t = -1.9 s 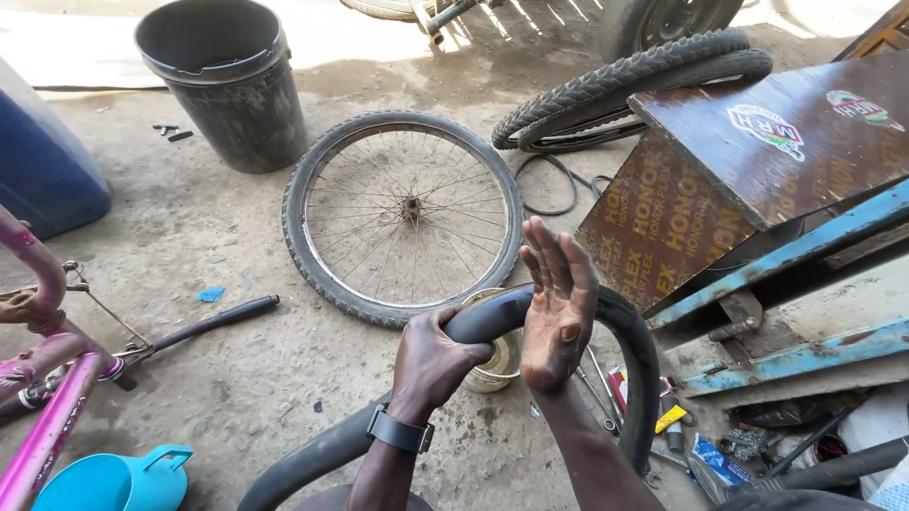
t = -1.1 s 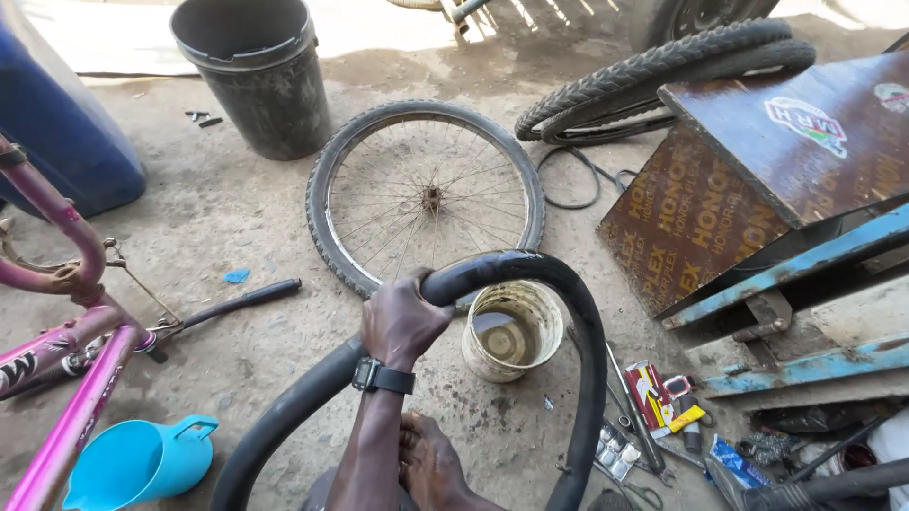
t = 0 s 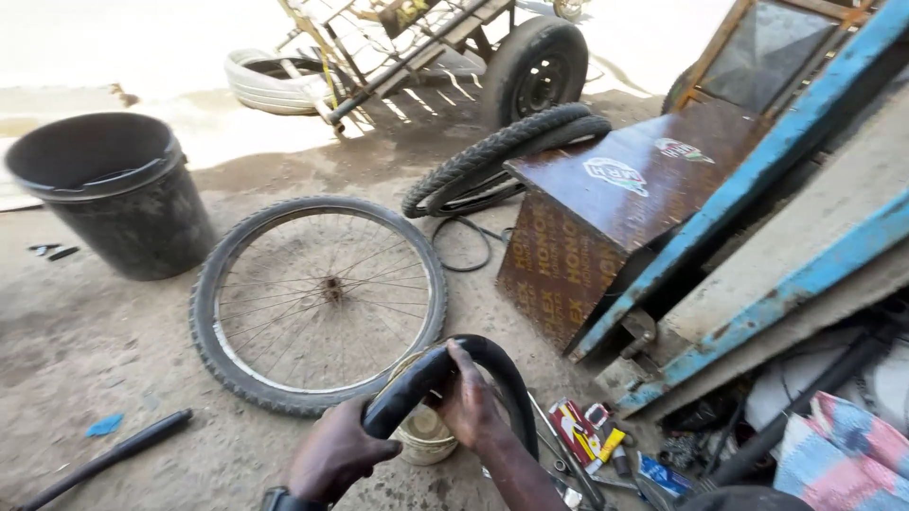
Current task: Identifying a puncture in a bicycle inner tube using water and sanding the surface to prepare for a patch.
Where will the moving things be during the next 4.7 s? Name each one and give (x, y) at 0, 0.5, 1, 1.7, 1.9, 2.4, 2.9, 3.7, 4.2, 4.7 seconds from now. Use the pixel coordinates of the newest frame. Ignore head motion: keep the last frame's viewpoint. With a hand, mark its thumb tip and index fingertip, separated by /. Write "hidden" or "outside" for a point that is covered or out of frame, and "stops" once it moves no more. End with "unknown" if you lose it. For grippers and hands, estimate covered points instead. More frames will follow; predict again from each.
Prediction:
black bicycle inner tube: (419, 379) (380, 374) (378, 372) (377, 384) (376, 395) (383, 403) (392, 400) (387, 408) (384, 410) (473, 378)
left hand: (393, 455)/(382, 415) (346, 443)/(340, 422) (343, 438)/(335, 414) (356, 436)/(351, 406) (364, 437)/(361, 409) (371, 446)/(366, 414) (373, 444)/(371, 406) (363, 450)/(361, 425) (359, 459)/(360, 424) (374, 459)/(369, 438)

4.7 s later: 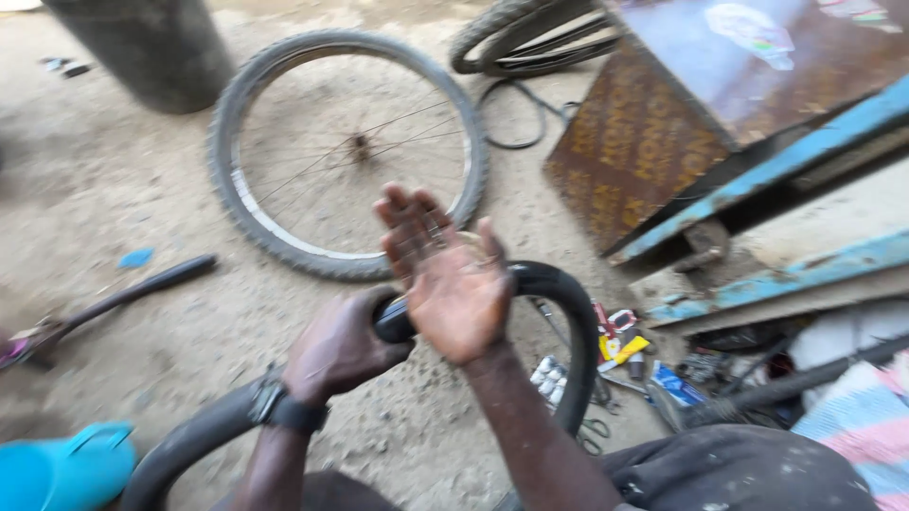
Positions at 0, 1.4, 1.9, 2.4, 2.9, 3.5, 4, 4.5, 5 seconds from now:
black bicycle inner tube: (525, 278) (418, 277) (419, 280) (406, 283) (378, 261) (416, 278) (448, 305) (452, 310) (459, 311)
left hand: (401, 351)/(396, 326) (412, 330)/(402, 290) (402, 334)/(397, 284) (382, 326)/(383, 295) (346, 305)/(341, 276) (389, 315)/(385, 275) (426, 337)/(429, 291) (427, 339)/(428, 300) (439, 336)/(433, 303)
right hand: (488, 223)/(422, 189) (551, 230)/(482, 210) (540, 229)/(479, 173) (469, 262)/(439, 286) (320, 434)/(314, 443) (482, 221)/(429, 186) (457, 194)/(404, 178) (391, 213)/(372, 204) (391, 230)/(387, 215)

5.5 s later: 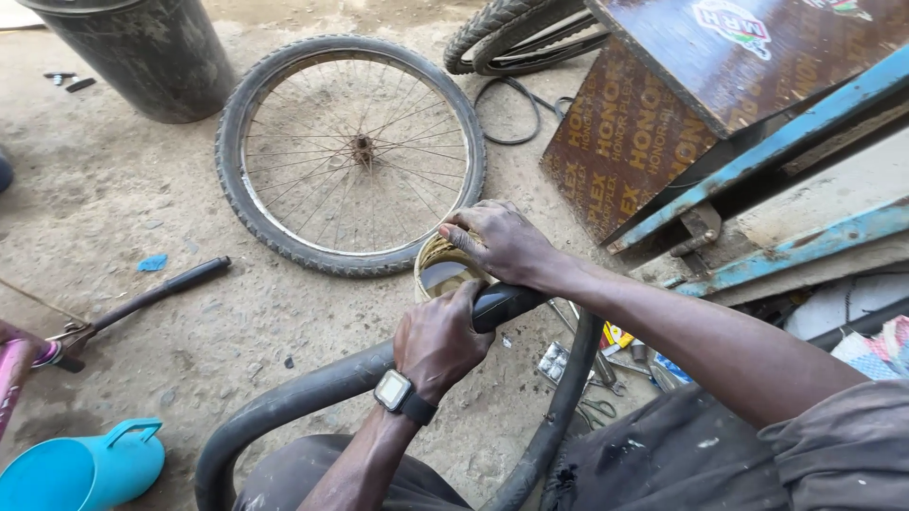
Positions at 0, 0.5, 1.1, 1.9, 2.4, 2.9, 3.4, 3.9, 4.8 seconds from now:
black bicycle inner tube: (507, 301) (520, 292) (473, 281) (463, 281) (489, 280) (530, 265) (526, 267) (509, 273) (502, 275)
sandpaper-wrapped pipe piece: (639, 352) (639, 352) (639, 352) (639, 352) (639, 352) (639, 352) (639, 352) (639, 352) (665, 345)
left hand: (481, 331)/(479, 290) (483, 334)/(479, 286) (447, 324)/(439, 278) (440, 326)/(434, 286) (464, 325)/(453, 289) (499, 305)/(491, 273) (484, 323)/(469, 281) (469, 326)/(448, 293) (466, 325)/(454, 292)
right hand: (448, 229)/(445, 226) (525, 182)/(519, 177) (525, 286)/(515, 223) (543, 295)/(532, 250) (571, 302)/(568, 288) (794, 487)/(746, 465) (620, 396)/(618, 376) (623, 389)/(628, 387) (652, 352)/(660, 347)

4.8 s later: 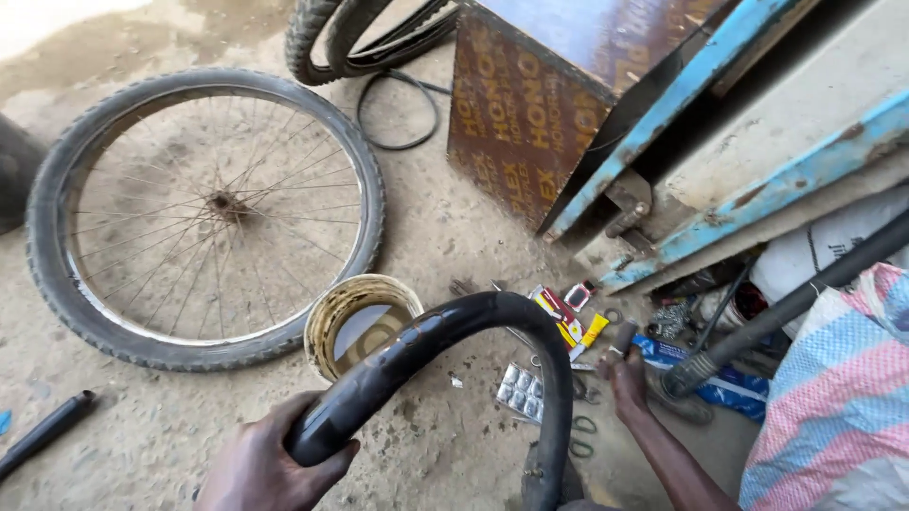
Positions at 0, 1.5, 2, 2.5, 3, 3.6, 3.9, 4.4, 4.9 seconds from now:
black bicycle inner tube: (386, 366) (418, 364) (421, 363) (427, 360) (420, 360) (425, 360) (424, 364) (412, 385) (411, 383)
sandpaper-wrapped pipe piece: (621, 342) (696, 457) outside outside outside (571, 489) (440, 463) (500, 367) (510, 368)
left hand: (345, 456)/(330, 406) (383, 443)/(374, 400) (382, 436)/(376, 390) (389, 435)/(384, 393) (388, 430)/(379, 390) (392, 431)/(385, 390) (406, 442)/(383, 394) (382, 447)/(374, 398) (377, 448)/(373, 401)
right hand: (609, 354)/(617, 344) (682, 469)/(683, 452) outside/(646, 504) outside outside (587, 498)/(577, 490) (470, 459)/(456, 455) (486, 404)/(482, 369) (504, 406)/(503, 377)

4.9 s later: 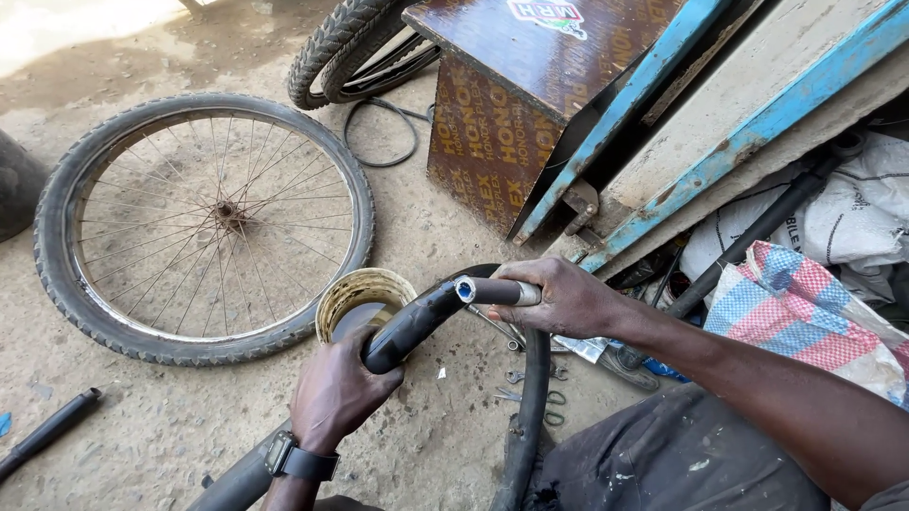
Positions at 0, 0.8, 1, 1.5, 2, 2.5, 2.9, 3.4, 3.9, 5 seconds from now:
black bicycle inner tube: (420, 317) (413, 323) (417, 323) (389, 312) (332, 337) (366, 326) (345, 339) (326, 338) (335, 335) (322, 328)
sandpaper-wrapped pipe piece: (498, 291) (486, 295) (489, 287) (447, 302) (425, 283) (421, 291) (388, 317) (374, 317) (379, 310) (400, 318)
left hand: (393, 374)/(386, 342) (406, 375)/(391, 345) (412, 375)/(396, 343) (395, 363)/(372, 309) (337, 395)/(308, 343) (384, 368)/(353, 323) (367, 368)/(337, 317) (338, 366)/(299, 324) (332, 372)/(308, 326) (331, 376)/(295, 331)
right hand: (495, 321)/(493, 303) (491, 323)/(484, 302) (489, 322)/(485, 300) (463, 336)/(446, 305) (445, 318)/(432, 283) (428, 317)/(422, 271) (397, 335)/(390, 299) (379, 337)/(376, 295) (386, 336)/(387, 296) (402, 340)/(405, 302)

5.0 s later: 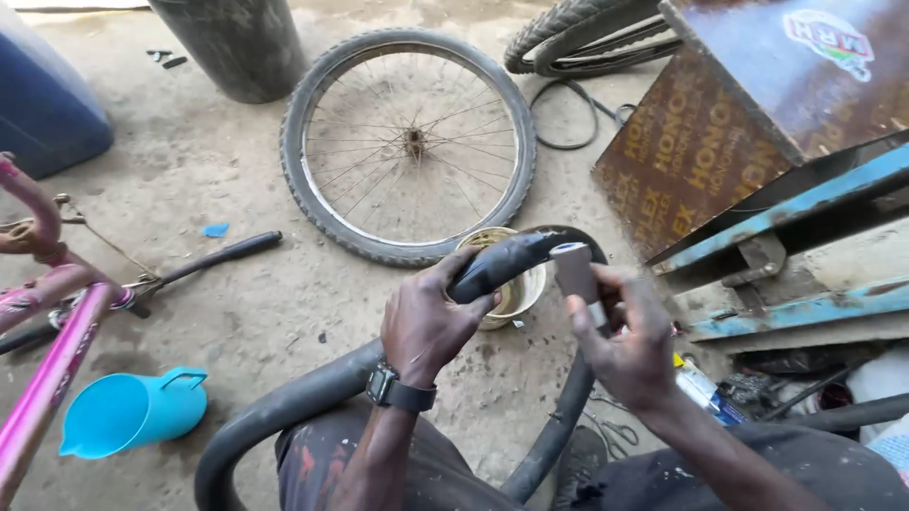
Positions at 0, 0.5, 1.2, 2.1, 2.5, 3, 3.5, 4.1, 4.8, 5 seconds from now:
black bicycle inner tube: (501, 261) (517, 290) (519, 274) (519, 278) (508, 271) (511, 284) (513, 271) (510, 282) (504, 288) (507, 291)
sandpaper-wrapped pipe piece: (578, 282) (551, 271) (552, 297) (552, 279) (545, 275) (555, 269) (557, 277) (544, 287) (540, 285) (541, 269)
left hand: (494, 304)/(477, 253) (519, 317)/(501, 269) (519, 301)/(503, 255) (524, 308)/(509, 262) (522, 298)/(506, 253) (516, 309)/(500, 261) (514, 305)/(498, 256) (513, 309)/(500, 265) (510, 312)/(499, 271) (511, 315)/(497, 272)
right hand: (572, 303)/(589, 271) (537, 291)/(548, 264) (549, 307)/(556, 289) (542, 292)/(556, 282) (545, 283)/(556, 277) (554, 270)/(563, 262) (555, 290)/(559, 273) (533, 288)/(542, 281) (534, 290)/(543, 282) (530, 285)/(540, 281)

